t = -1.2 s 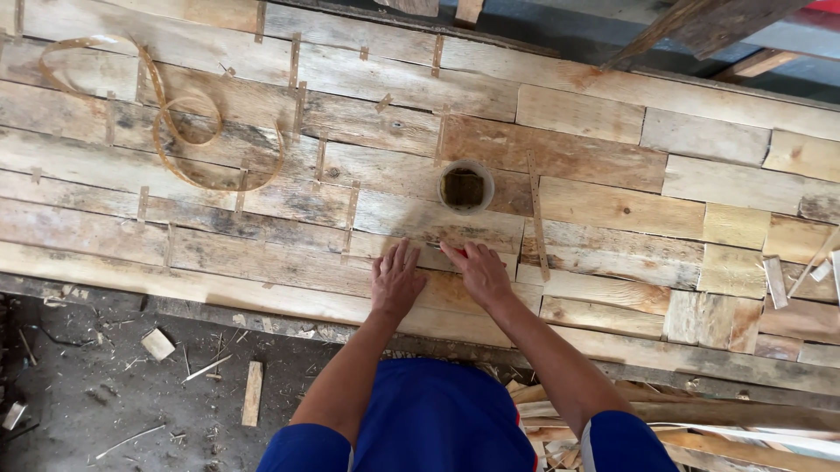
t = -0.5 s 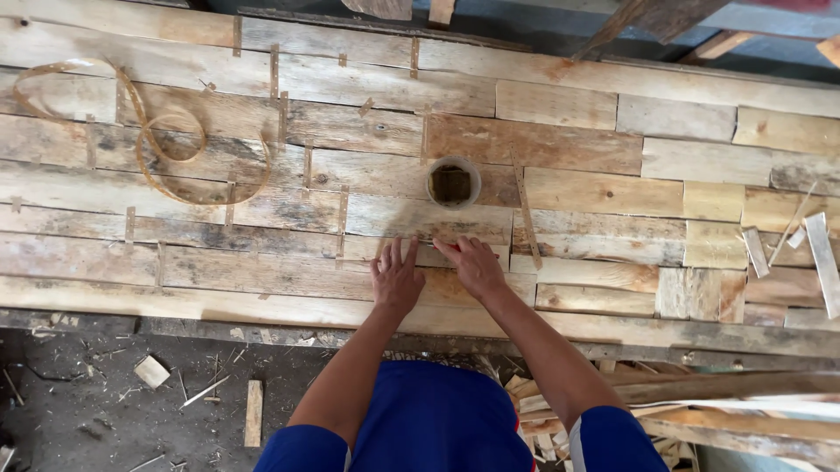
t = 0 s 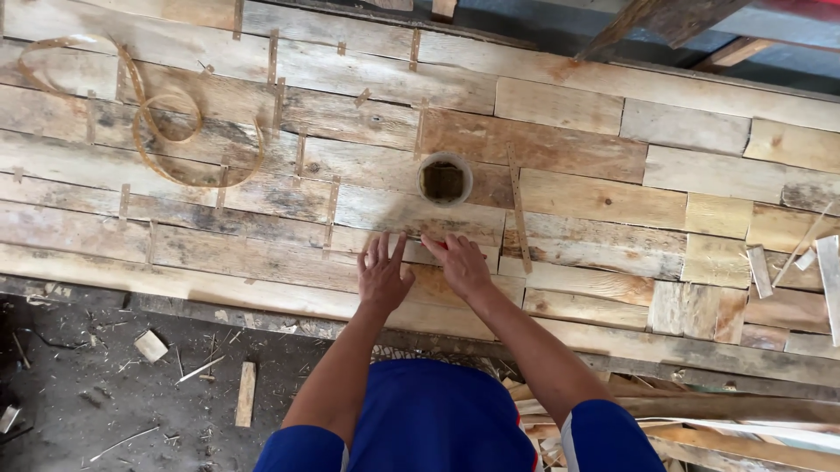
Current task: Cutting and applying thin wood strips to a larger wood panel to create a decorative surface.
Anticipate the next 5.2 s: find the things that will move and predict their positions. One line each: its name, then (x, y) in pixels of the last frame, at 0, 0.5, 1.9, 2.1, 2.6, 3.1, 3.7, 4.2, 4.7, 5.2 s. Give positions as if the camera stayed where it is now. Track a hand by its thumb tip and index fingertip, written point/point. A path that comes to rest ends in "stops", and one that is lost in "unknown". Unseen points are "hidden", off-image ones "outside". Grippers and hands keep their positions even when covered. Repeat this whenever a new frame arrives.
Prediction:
red utility knife: (438, 243) (438, 241) (454, 244) (458, 245) (464, 246) (465, 247) (478, 247) (493, 251) (498, 254) (506, 250)
left hand: (408, 272)/(401, 231) (410, 272)/(401, 231) (410, 271)/(401, 231) (410, 271)/(401, 232) (417, 272)/(413, 234) (431, 274)/(425, 238) (430, 274)/(423, 237) (432, 274)/(424, 236) (443, 276)/(444, 239) (458, 276)/(457, 242)
right hand: (450, 255)/(423, 235) (452, 255)/(426, 234) (468, 257)/(442, 239) (473, 260)/(446, 239) (476, 263)/(447, 240) (477, 260)/(450, 240) (487, 258)/(462, 241) (506, 261)/(480, 243) (508, 265)/(486, 246) (518, 266)/(494, 244)

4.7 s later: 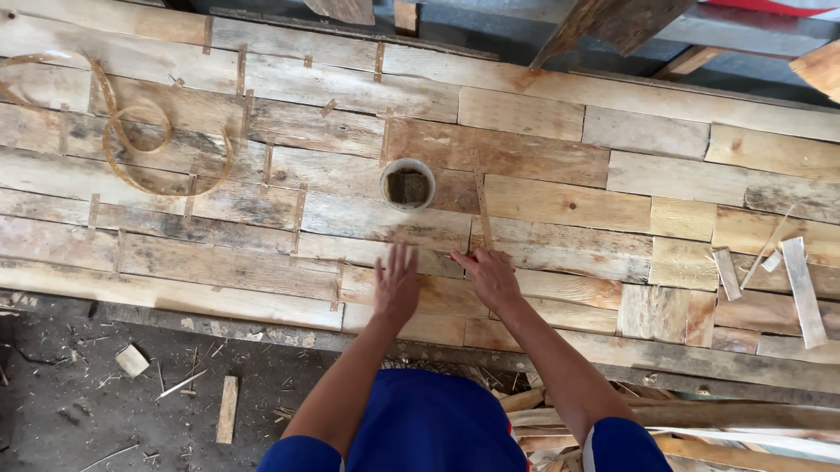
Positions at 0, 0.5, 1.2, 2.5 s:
red utility knife: (465, 258) (473, 255) (495, 259) (507, 262)
left hand: (413, 282)/(413, 245) (428, 282)/(426, 247) (429, 282)/(427, 249) (411, 276)/(414, 270)
right hand: (476, 270)/(454, 251) (486, 271)/(462, 249) (508, 273)/(488, 256) (450, 272)/(448, 255)

